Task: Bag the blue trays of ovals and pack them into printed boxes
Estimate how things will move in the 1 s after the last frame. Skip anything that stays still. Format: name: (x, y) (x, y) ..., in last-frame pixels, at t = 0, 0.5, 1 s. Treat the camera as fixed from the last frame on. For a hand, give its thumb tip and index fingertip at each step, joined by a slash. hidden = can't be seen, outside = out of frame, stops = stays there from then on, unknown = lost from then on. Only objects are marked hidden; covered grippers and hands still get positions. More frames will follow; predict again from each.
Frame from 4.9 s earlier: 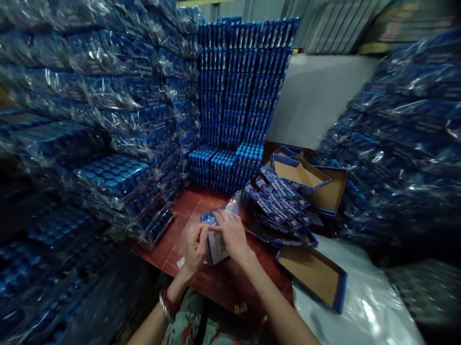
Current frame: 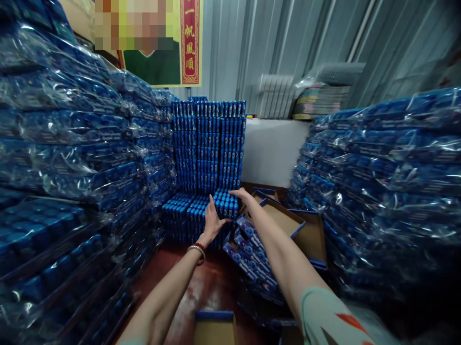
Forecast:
blue trays of ovals: (225, 204) (203, 214) outside
left hand: (230, 218)/(209, 195) (211, 233)/(183, 215) outside
right hand: (228, 186)/(231, 189) (202, 198)/(207, 194) (213, 310)/(218, 301)

